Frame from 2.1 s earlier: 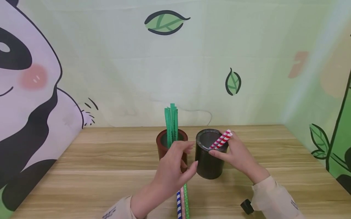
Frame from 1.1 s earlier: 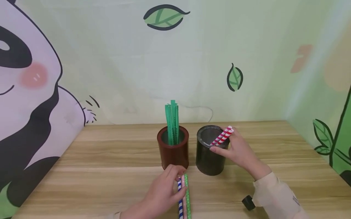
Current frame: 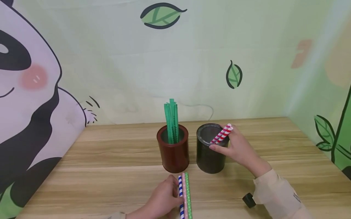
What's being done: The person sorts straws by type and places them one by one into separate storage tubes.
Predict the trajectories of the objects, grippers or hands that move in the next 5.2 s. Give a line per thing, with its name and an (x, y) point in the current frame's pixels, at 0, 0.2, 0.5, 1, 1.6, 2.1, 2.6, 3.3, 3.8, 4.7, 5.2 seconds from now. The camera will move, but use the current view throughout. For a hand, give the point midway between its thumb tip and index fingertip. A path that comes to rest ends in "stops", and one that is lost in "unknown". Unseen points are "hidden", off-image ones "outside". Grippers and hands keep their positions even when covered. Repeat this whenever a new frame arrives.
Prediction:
blue and white striped straw: (182, 201) (181, 201) (179, 201) (177, 201) (176, 197) (176, 199) (176, 199) (177, 199) (178, 194) (185, 157) (196, 117)
left hand: (181, 187) (181, 187) (179, 188) (178, 187) (177, 183) (178, 185) (178, 184) (179, 184) (180, 178) (185, 134) (192, 104)

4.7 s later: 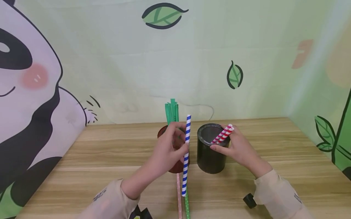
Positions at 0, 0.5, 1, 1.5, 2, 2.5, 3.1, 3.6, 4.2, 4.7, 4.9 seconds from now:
blue and white striped straw: (186, 156) (197, 117) (209, 115) (211, 127) (215, 132) (224, 138) stops
left hand: (186, 134) (193, 104) (205, 102) (208, 116) (210, 126) (209, 127) (194, 143) (183, 159) (177, 176) (178, 185) (178, 185)

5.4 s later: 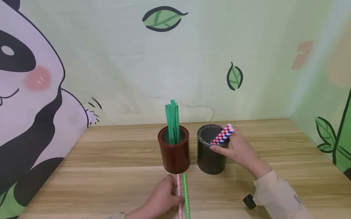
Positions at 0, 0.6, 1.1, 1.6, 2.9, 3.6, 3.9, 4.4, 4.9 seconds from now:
pink patterned straw: (179, 201) (175, 200) (175, 198) (177, 192) (188, 155) (193, 123) (192, 109) (204, 111) (207, 123)
left hand: (179, 187) (176, 188) (176, 186) (179, 180) (188, 139) (190, 112) (189, 100) (200, 103) (204, 114)

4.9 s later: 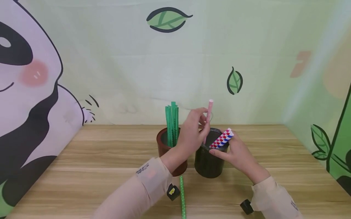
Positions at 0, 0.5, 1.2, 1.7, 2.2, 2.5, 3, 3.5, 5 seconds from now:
pink patterned straw: (207, 125) (209, 133) (210, 137) (221, 140) stops
left hand: (205, 117) (206, 128) (207, 131) (207, 131) (196, 130) (190, 147) (184, 165) (183, 177) (180, 186)

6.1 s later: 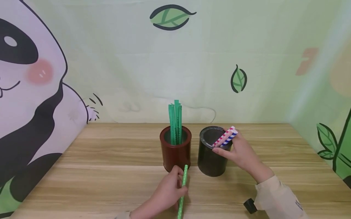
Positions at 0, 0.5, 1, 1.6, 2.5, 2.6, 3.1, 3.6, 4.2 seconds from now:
green polka-dot straw: (183, 194) (185, 189) (187, 184) (193, 167) (199, 123) (199, 120) (206, 114) (212, 125) (212, 133)
left hand: (182, 177) (185, 172) (188, 162) (194, 145) (194, 110) (194, 107) (202, 102) (209, 111) (211, 125)

